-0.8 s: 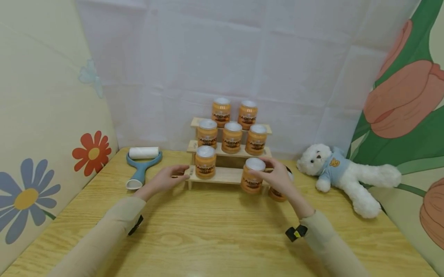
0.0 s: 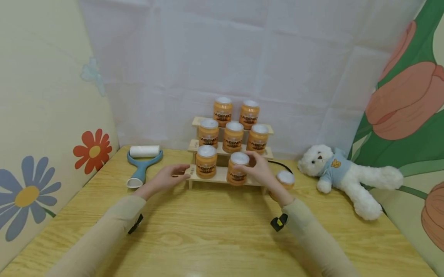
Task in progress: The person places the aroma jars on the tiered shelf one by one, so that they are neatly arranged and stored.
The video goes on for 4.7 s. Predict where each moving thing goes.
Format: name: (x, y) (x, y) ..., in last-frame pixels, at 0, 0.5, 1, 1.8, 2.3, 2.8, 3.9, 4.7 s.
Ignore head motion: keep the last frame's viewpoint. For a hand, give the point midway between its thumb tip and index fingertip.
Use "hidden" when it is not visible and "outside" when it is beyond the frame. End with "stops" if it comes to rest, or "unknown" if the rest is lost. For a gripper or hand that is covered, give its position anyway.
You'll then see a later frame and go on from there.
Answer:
right hand: (225, 158) (222, 156) (221, 156) (217, 156) (220, 154) (238, 157) (269, 173) (272, 175)

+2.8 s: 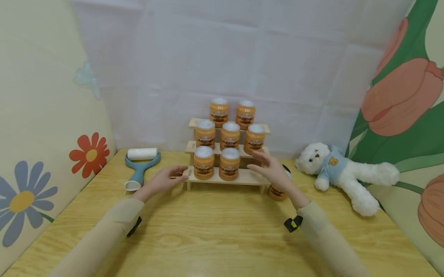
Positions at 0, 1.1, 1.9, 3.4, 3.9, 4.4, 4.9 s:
orange aroma jar with white lid: (280, 187) (280, 186) (281, 187) (283, 187) (275, 175) (263, 170) (257, 168)
right hand: (235, 157) (266, 172) (269, 175) (268, 175) (261, 165) (248, 158) (243, 158)

